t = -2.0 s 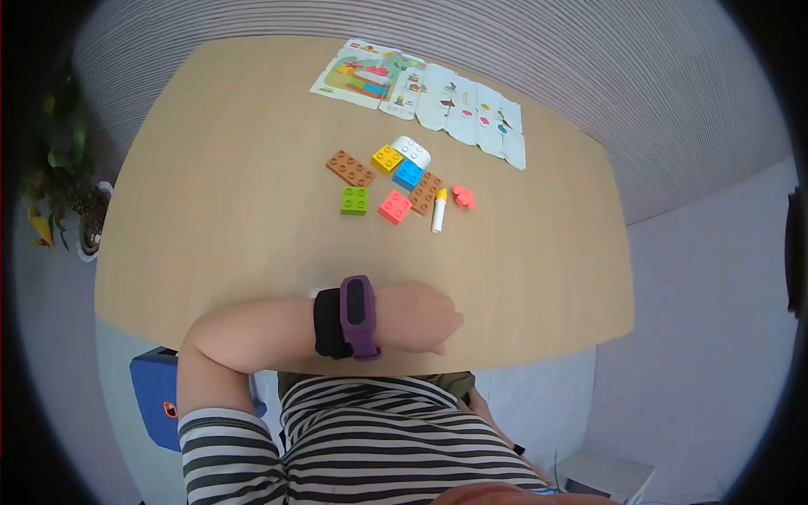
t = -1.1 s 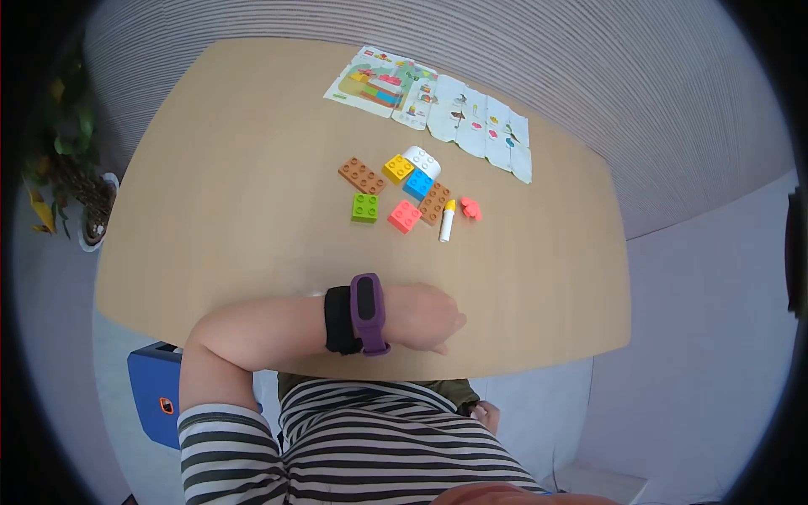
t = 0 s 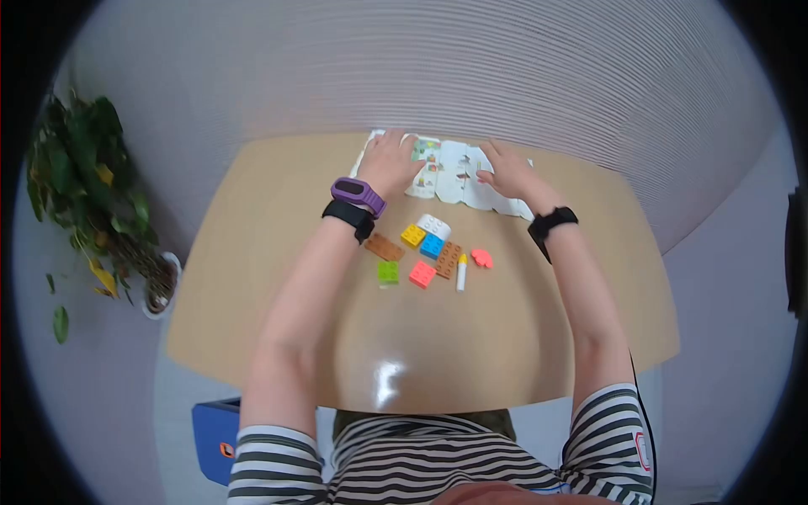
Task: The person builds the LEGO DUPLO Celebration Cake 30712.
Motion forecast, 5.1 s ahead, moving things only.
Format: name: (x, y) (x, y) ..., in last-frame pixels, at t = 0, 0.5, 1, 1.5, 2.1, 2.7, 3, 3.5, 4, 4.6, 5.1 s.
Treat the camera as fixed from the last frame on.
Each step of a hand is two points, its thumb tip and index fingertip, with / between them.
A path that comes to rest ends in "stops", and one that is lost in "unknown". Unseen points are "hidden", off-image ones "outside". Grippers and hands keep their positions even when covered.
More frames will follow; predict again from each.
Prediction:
left hand: (423, 164)/(414, 139) (378, 144)/(363, 123) (378, 146)/(366, 122) unknown
right hand: (480, 173)/(483, 145) (477, 156)/(484, 129) (480, 151)/(488, 121) unknown

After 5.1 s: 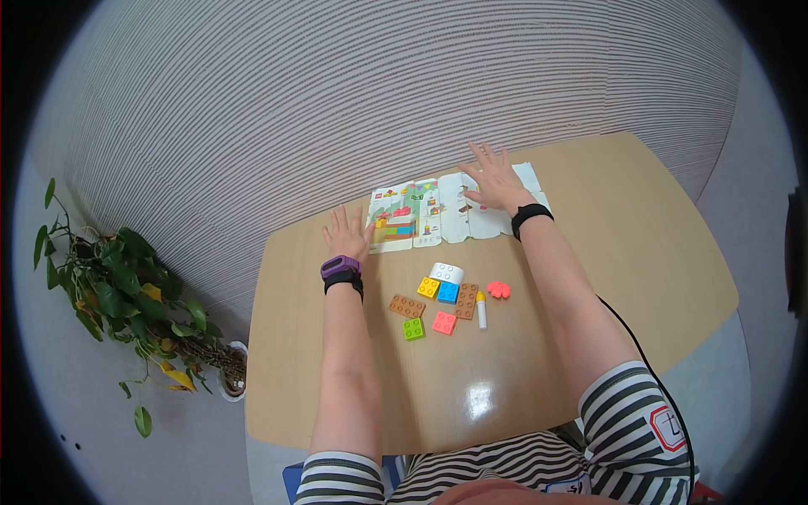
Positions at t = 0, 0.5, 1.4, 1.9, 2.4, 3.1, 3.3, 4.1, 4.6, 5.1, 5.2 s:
brown 2x4 DUPLO plate: (407, 306) (407, 306) (407, 306) (407, 306) (407, 306) (407, 306) (407, 306) (407, 306) (416, 305) (444, 323) (448, 323)
coral pink 2x2 DUPLO brick: (444, 322) (444, 322) (444, 322) (444, 322) (444, 322) (444, 322) (444, 322) (444, 322) (452, 313) (464, 301) (467, 299)
right hand: (466, 194)/(461, 164) (467, 191)/(463, 163) (466, 196)/(462, 166) (468, 190)/(462, 161) (467, 194)/(462, 164) (507, 247)/(488, 219) (511, 294)/(489, 268) (486, 337)/(450, 318) (479, 343)/(453, 325) (465, 348)/(446, 335) (457, 356)/(439, 350)

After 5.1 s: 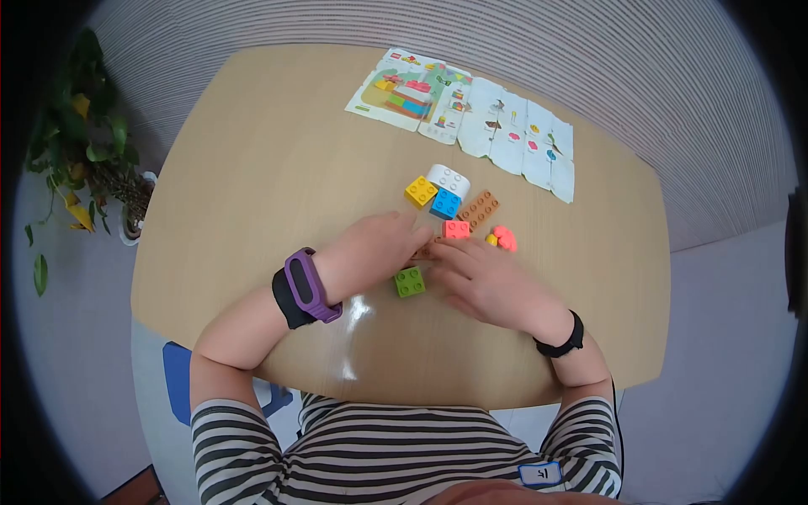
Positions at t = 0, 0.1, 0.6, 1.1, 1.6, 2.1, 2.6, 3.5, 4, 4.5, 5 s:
brown 2x4 DUPLO plate: (424, 247) (430, 250) (431, 265) (429, 264) (427, 262) (441, 268) (439, 269) (428, 253) (430, 256) (420, 246) (419, 248)
lime green 2x2 DUPLO brick: (409, 282) (409, 282) (440, 291) (441, 271) (418, 249) (430, 259) (428, 261) (417, 253) (420, 257) (409, 247) (410, 247)
left hand: (409, 258)/(411, 241) (409, 264)/(411, 245) (408, 277)/(420, 257) (440, 286)/(451, 246) (412, 265)/(418, 233) (423, 274)/(428, 246) (416, 274)/(421, 249) (406, 261)/(427, 238) (409, 267)/(432, 244) (398, 260)/(417, 232) (394, 258)/(412, 232)
right hand: (451, 297)/(436, 273) (441, 306)/(422, 290) (441, 317)/(430, 293) (447, 287)/(452, 266) (462, 272)/(462, 265) (461, 274)/(460, 266) (461, 274)/(461, 270) (475, 281)/(469, 271) (487, 268)/(480, 246) (438, 203)/(433, 193) (440, 196)/(425, 168)

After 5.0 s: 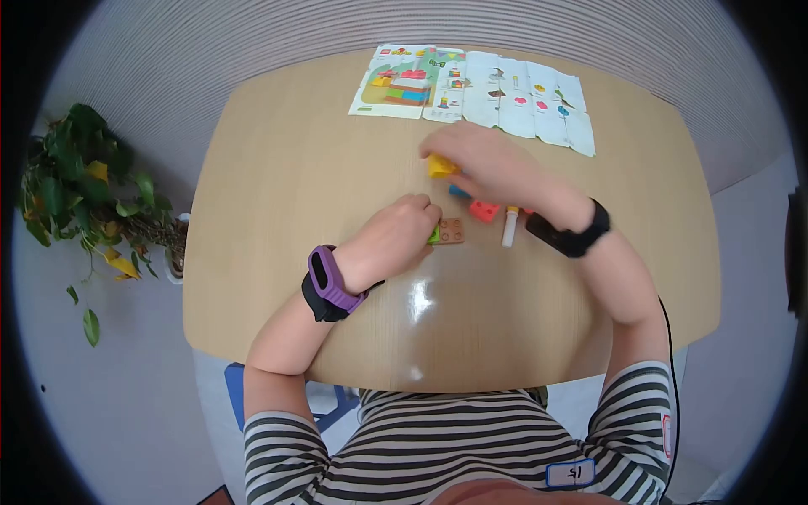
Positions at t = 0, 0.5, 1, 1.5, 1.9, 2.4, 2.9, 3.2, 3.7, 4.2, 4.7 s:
yellow 2x2 DUPLO brick: (441, 165) (457, 231) (455, 236) (457, 234) (465, 230) stops
blue 2x2 DUPLO brick: (458, 191) (458, 191) (458, 191) (458, 191) (458, 191) (458, 191) (464, 181) (457, 181) (444, 191) (432, 198) (427, 216)
left hand: (421, 247)/(434, 219) (428, 250)/(432, 226) (440, 251)/(437, 231) (439, 253)/(435, 228) (448, 250)/(450, 218) (441, 208)/(449, 188) (452, 202)/(474, 195) (446, 208)/(460, 197) (435, 214)/(456, 199) (433, 213)/(443, 194) (424, 235)/(446, 205)
right hand: (451, 177)/(428, 154) (469, 245)/(460, 222) (469, 238)/(453, 225) (468, 248)/(456, 223) (508, 210)/(504, 201) (518, 212)/(510, 199) (509, 224)/(506, 219) stops

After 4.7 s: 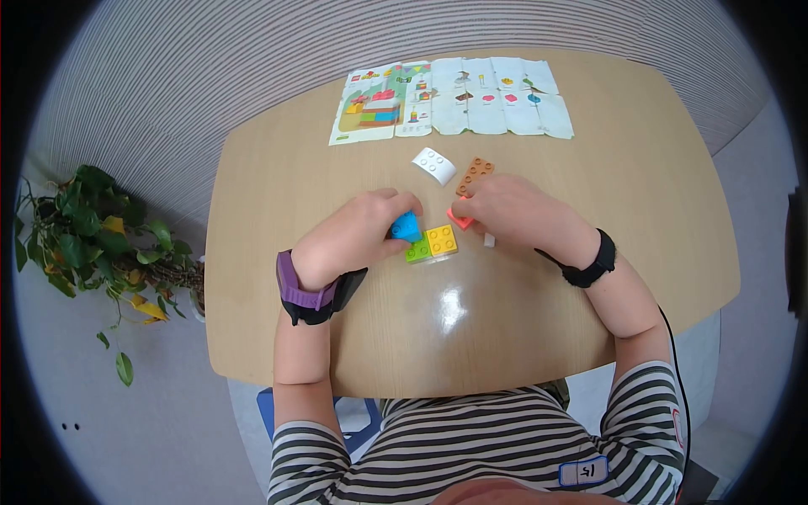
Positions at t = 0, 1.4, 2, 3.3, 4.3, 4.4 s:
blue 2x2 DUPLO brick: (405, 227) (429, 243) (428, 245) (437, 247) (440, 240) (441, 240)
coral pink 2x2 DUPLO brick: (460, 216) (462, 220) (459, 218) hidden (470, 200) (469, 202)
left hand: (401, 245)/(416, 214) (419, 262)/(412, 232) (420, 263)/(407, 235) (422, 250)/(416, 233) (422, 245)/(421, 223) (424, 246)/(421, 224)
right hand: (483, 222)/(477, 220) (480, 219)/(472, 216) (466, 219)/(464, 215) (462, 238)/(458, 235) (480, 204)/(475, 186) (480, 205)/(476, 186)

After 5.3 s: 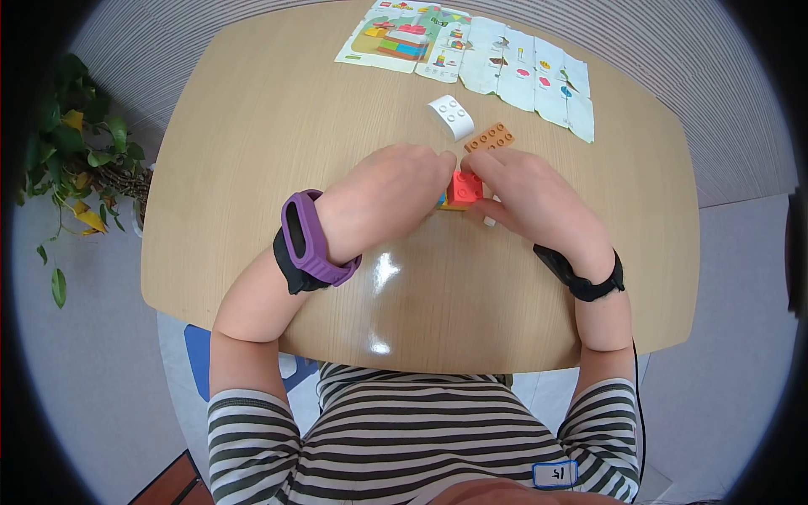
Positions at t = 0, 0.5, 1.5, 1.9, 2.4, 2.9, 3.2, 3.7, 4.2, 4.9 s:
right hand: (479, 200)/(483, 178) (476, 203)/(478, 179) (476, 202)/(479, 180) (474, 202)/(476, 181) (473, 202)/(475, 182) (472, 203)/(474, 181) (470, 202)/(470, 181) stops

